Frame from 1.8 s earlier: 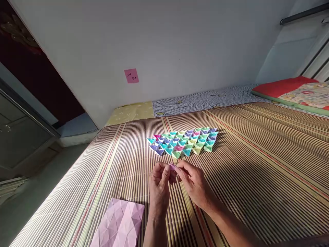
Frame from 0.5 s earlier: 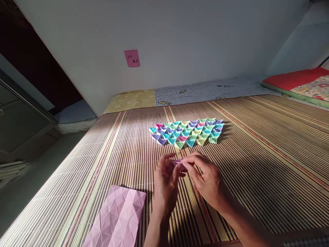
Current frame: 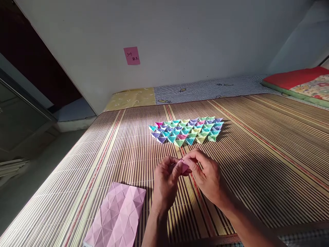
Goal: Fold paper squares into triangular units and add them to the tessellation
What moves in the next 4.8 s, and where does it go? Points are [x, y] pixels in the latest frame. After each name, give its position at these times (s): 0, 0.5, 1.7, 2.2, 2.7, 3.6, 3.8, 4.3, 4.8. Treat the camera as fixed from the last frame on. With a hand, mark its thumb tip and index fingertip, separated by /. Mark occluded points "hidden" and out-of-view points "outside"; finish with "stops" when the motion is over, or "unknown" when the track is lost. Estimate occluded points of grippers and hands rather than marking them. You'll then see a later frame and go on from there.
small pink origami unit: [184, 166] [182, 166] [181, 159] [181, 160] [181, 163] [183, 160] [180, 161] [182, 165] [183, 167]
left hand: [186, 161]/[183, 166] [184, 160]/[184, 164] [184, 160]/[180, 159] [185, 162]/[181, 164] [174, 158]/[178, 160] [186, 159]/[185, 160] [183, 157]/[184, 161] [180, 157]/[180, 162] [185, 159]/[186, 165]
right hand: [187, 158]/[185, 163] [187, 159]/[186, 162] [188, 161]/[183, 164] [183, 163]/[182, 165] [189, 160]/[185, 164] [190, 160]/[186, 164] [188, 163]/[183, 168] [187, 162]/[181, 162] [190, 161]/[190, 168]

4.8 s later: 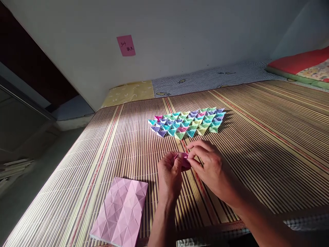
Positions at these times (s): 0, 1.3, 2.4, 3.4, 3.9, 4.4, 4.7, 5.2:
small pink origami unit: [184, 159] [178, 168] [177, 166] [181, 164] [179, 163] [171, 142] [169, 139] [171, 139]
left hand: [186, 151]/[187, 157] [173, 152]/[183, 151] [166, 148]/[185, 147] [167, 149]/[185, 148] [164, 149]/[179, 146] [155, 156]/[162, 151] [159, 156]/[164, 152] [158, 156]/[164, 152]
right hand: [191, 153]/[191, 160] [182, 160]/[179, 168] [184, 164]/[179, 168] [188, 159]/[187, 163] [189, 162]/[191, 167] [179, 134]/[177, 139] [174, 132]/[174, 134] [169, 139]/[169, 134]

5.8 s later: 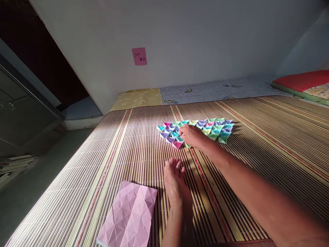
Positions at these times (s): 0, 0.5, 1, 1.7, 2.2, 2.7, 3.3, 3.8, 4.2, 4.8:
pink creased paper sheet: [130, 214] [130, 214] [130, 214] [129, 220] [126, 207] [193, 166] [196, 158] [194, 151] [192, 149] [188, 155]
right hand: [182, 136]/[181, 138] [175, 142]/[175, 139] [142, 220]/[139, 215] [139, 235]/[141, 240] [146, 198]/[143, 206] [211, 150]/[211, 153] [210, 156]/[217, 165] [213, 154]/[221, 167] [211, 155]/[216, 162] [208, 162]/[207, 163]

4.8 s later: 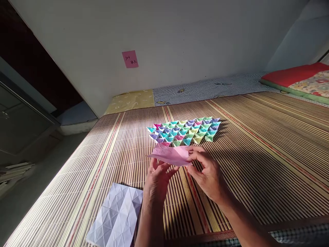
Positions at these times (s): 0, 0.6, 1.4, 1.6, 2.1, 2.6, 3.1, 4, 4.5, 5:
pink creased paper sheet: [171, 156] [174, 157] [177, 154] [177, 157] [176, 155] [179, 171] [184, 164] [180, 169] [172, 159] [169, 158]
left hand: [168, 162]/[162, 151] [164, 159]/[164, 159] [167, 159]/[162, 154] [175, 162]/[176, 166] [160, 158]/[159, 159] [169, 163]/[166, 163] [168, 159]/[172, 149] [173, 169]/[169, 158] [170, 159]/[172, 169] [171, 160]/[169, 167]
right hand: [189, 162]/[187, 163] [184, 163]/[181, 161] [186, 158]/[185, 158] [185, 160]/[183, 159] [186, 160]/[184, 159] [195, 152]/[187, 163] [185, 163]/[187, 169] [191, 160]/[191, 157] [186, 159]/[184, 159] [191, 158]/[186, 148]

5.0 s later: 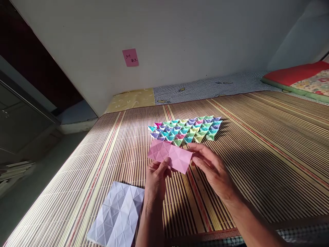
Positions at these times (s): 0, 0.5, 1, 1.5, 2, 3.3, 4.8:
pink creased paper sheet: [170, 156] [173, 152] [172, 154] [174, 160] [175, 164] [181, 158] [191, 175]
left hand: [172, 158]/[170, 166] [173, 158]/[177, 160] [178, 160]/[176, 161] [168, 159]/[168, 156] [168, 159]/[172, 157] [184, 161]/[181, 168] [190, 171]/[187, 175]
right hand: [192, 157]/[187, 146] [188, 158]/[189, 164] [186, 160]/[185, 150] [188, 162]/[189, 169] [185, 166]/[185, 172] [188, 160]/[191, 165] [192, 154]/[191, 161]

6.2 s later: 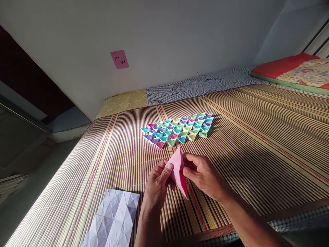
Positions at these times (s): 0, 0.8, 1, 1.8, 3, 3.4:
pink creased paper sheet: [178, 170] [179, 172] [177, 171] [179, 164] [178, 171] [177, 171]
left hand: [174, 163]/[175, 171] [183, 167]/[176, 156] [179, 169]/[175, 158] [172, 168]/[170, 149] [173, 165]/[177, 164] [173, 166]/[174, 163]
right hand: [181, 168]/[179, 171] [181, 164]/[175, 162] [180, 162]/[175, 163] [182, 156]/[183, 159] [179, 159]/[180, 166] [182, 154]/[183, 163]

